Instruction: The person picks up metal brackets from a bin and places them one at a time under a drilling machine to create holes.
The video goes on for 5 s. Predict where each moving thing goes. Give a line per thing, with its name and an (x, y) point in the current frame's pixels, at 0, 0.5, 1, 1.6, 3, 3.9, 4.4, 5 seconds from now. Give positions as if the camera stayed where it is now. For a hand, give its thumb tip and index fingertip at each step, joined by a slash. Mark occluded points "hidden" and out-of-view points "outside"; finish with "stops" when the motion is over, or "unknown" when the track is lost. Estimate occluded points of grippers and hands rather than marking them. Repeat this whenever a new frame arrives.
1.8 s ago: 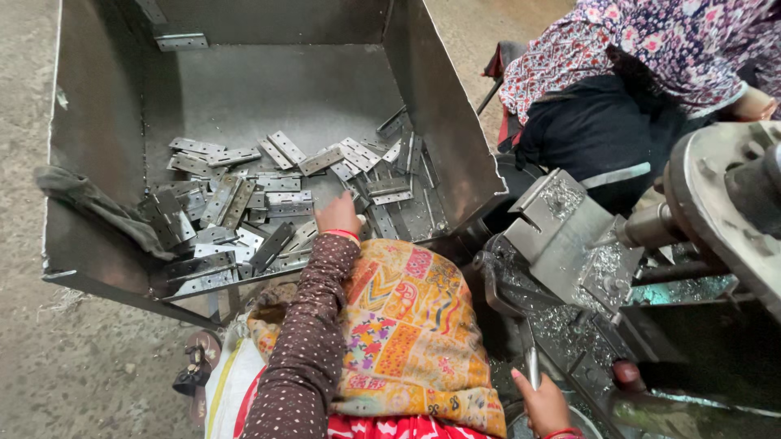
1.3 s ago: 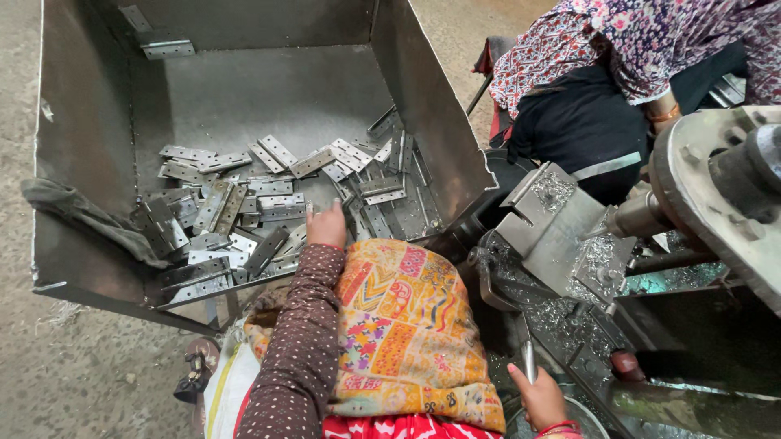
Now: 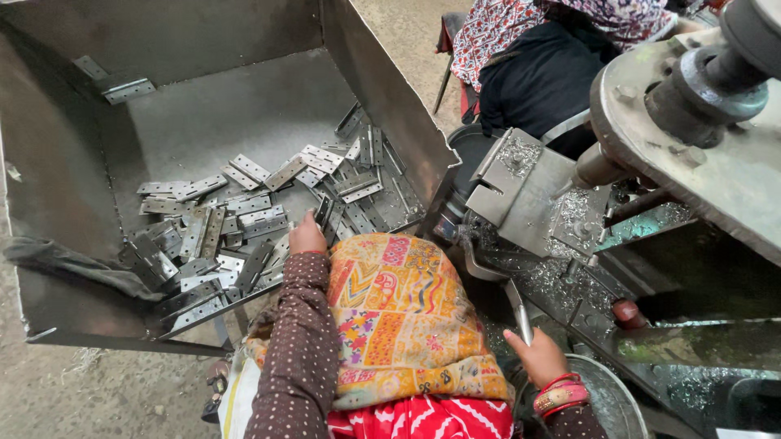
bent metal drill press lever: (512, 295) (495, 292) (497, 297) (480, 314) (483, 304) (485, 303) (484, 317) (492, 305)
steel hinge bracket: (323, 211) (402, 162) (512, 229) (521, 204) (523, 185) (527, 177) (533, 174) (521, 247)
left hand: (314, 224)/(312, 210) (405, 181)/(406, 164) (509, 255)/(505, 236) (507, 230)/(507, 222) (511, 213)/(510, 207) (516, 205)/(515, 202) (521, 208)/(518, 209) (523, 252)/(521, 240)
right hand: (506, 333)/(519, 346) (489, 333)/(503, 339) (488, 332)/(506, 344) (471, 342)/(483, 343) (476, 339)/(489, 344) (482, 339)/(496, 345) (474, 344)/(485, 346) (485, 338)/(499, 343)

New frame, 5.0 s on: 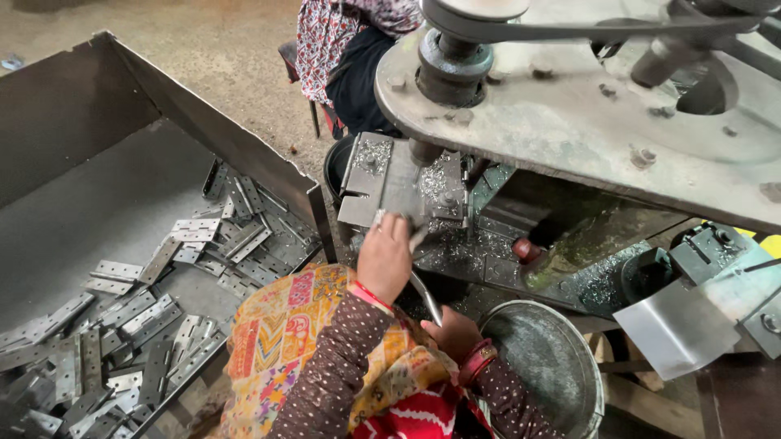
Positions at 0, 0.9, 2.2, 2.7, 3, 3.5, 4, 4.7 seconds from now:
bent metal drill press lever: (421, 289) (418, 285) (419, 301) (422, 305) (421, 287) (418, 288) (434, 285) (418, 294)
steel hinge bracket: (409, 232) (399, 191) (404, 183) (407, 173) (405, 164) (399, 164) hidden hidden
left hand: (413, 236)/(407, 225) (406, 217)/(397, 208) (403, 216)/(400, 208) (405, 205)/(404, 200) (404, 203)/(405, 200) (397, 201)/(401, 188) (311, 245)/(299, 215) (153, 354)/(141, 344)
right hand: (424, 323)/(439, 321) (425, 323)/(437, 321) (418, 327)/(431, 322) (419, 333)/(434, 329) (432, 329)/(448, 334) (426, 330)/(438, 342) (440, 318)/(458, 324) (440, 321)/(458, 330)

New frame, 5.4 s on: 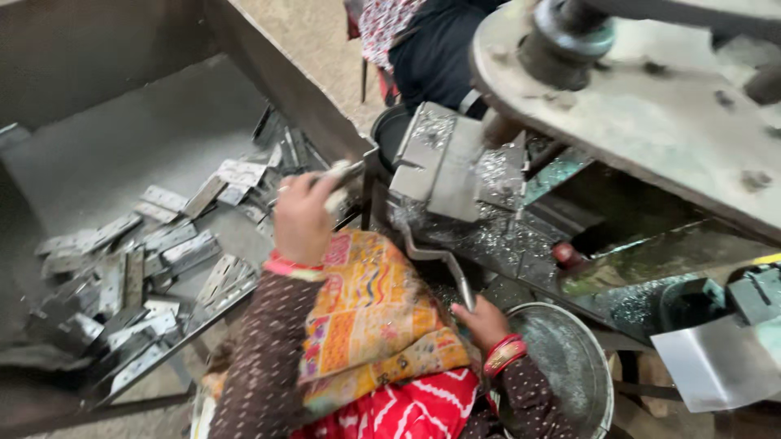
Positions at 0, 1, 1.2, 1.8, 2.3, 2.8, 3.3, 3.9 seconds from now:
bent metal drill press lever: (453, 265) (458, 265) (461, 265) (462, 245) (462, 245) (462, 245) (465, 253) (453, 286)
steel hinge bracket: (345, 176) (439, 181) (441, 181) (497, 267) (474, 260) (481, 258) (458, 179) (458, 176)
left hand: (321, 207)/(333, 180) (414, 194)/(424, 157) (416, 192)/(427, 175) (471, 283)/(480, 263) (459, 267)/(463, 255) (459, 290)/(481, 269) (454, 215)/(460, 196) (451, 204)/(448, 192)
right hand: (454, 307)/(468, 312) (454, 306)/(468, 312) (459, 302)/(479, 295) (508, 268)/(491, 267) (495, 268)/(489, 281) (506, 269)/(490, 267) (477, 278)/(484, 267) (448, 315)/(464, 307)

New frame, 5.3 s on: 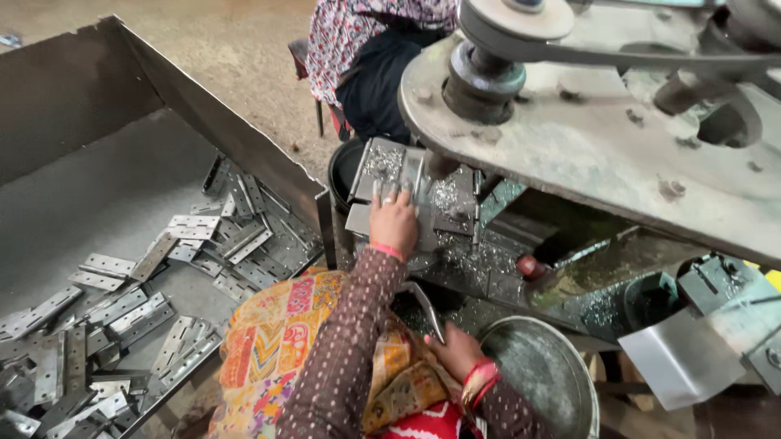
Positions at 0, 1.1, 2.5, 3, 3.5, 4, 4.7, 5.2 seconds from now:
steel hinge bracket: (412, 178) (408, 188) (410, 203) (405, 202) (408, 195) (411, 189) (411, 171) hidden
left hand: (407, 214)/(408, 212) (413, 227)/(405, 215) (413, 229)/(405, 218) (405, 236)/(401, 227) (408, 221)/(404, 213) (403, 226)/(404, 216) (410, 212)/(409, 210) (405, 224)/(402, 211)

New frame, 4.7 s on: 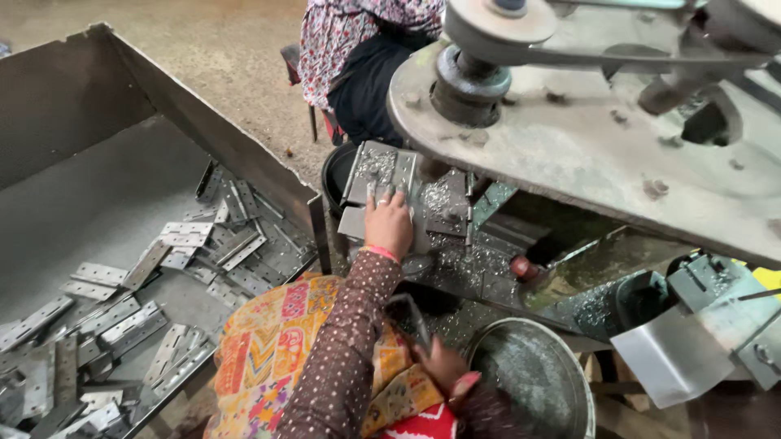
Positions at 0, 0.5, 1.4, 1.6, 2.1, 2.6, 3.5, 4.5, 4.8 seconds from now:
bent metal drill press lever: (414, 312) (424, 302) (432, 292) (432, 290) (433, 292) (433, 291) (435, 290) (427, 293) (421, 293)
steel hinge bracket: hidden hidden (207, 350) (182, 335) (186, 326) (191, 321) (179, 319) (166, 296) (315, 203)
left hand: (405, 213)/(404, 212) (400, 225)/(397, 213) (196, 373)/(189, 356) (181, 353)/(171, 340) (168, 350)/(167, 334) (181, 339)/(176, 334) (170, 340)/(168, 328) (161, 328)/(153, 302) (313, 239)/(312, 215)
right hand: (416, 348)/(428, 346) (431, 342)/(448, 343) (440, 332)/(460, 339) (441, 332)/(459, 340) (439, 333)/(458, 340) (440, 332)/(457, 339) (442, 331)/(458, 339) (435, 333)/(447, 332) (429, 335)/(444, 336)

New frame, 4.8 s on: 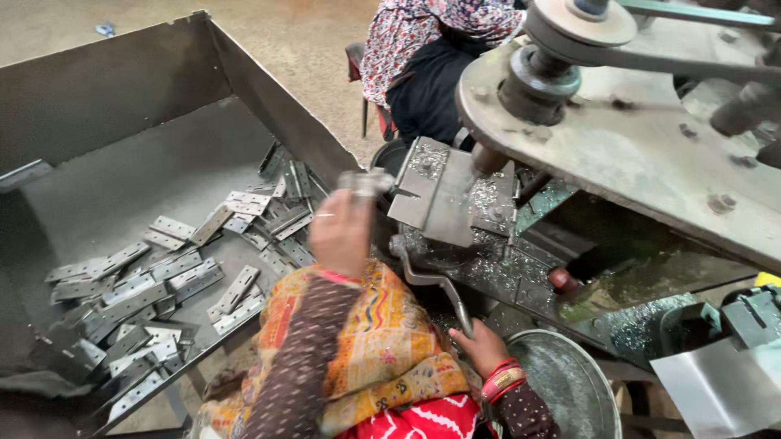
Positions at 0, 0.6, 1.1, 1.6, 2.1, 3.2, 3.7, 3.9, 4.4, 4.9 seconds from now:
bent metal drill press lever: (449, 289) (452, 295) (444, 306) (439, 312) (440, 313) (438, 312) (447, 300) stops
steel hinge bracket: (365, 184) (445, 229) (443, 199) (444, 201) (450, 191) (456, 170) (440, 228) (447, 241) (435, 215) (444, 197)
left hand: (358, 217)/(361, 195) (447, 254)/(440, 235) (448, 220)/(440, 210) (441, 223)/(439, 208) (449, 216)/(446, 207) (448, 202)/(449, 198) (441, 260)/(442, 242) (448, 254)/(452, 241) (445, 228)/(423, 207) (444, 216)/(442, 207)
right hand: (452, 330)/(466, 334) (450, 327)/(471, 327) (443, 341)/(456, 336) (435, 337)/(449, 331) (436, 339)/(449, 340) (437, 340)/(450, 338) (445, 331)/(461, 337) (443, 339)/(456, 338) (445, 334)/(464, 338) (445, 332)/(461, 336)

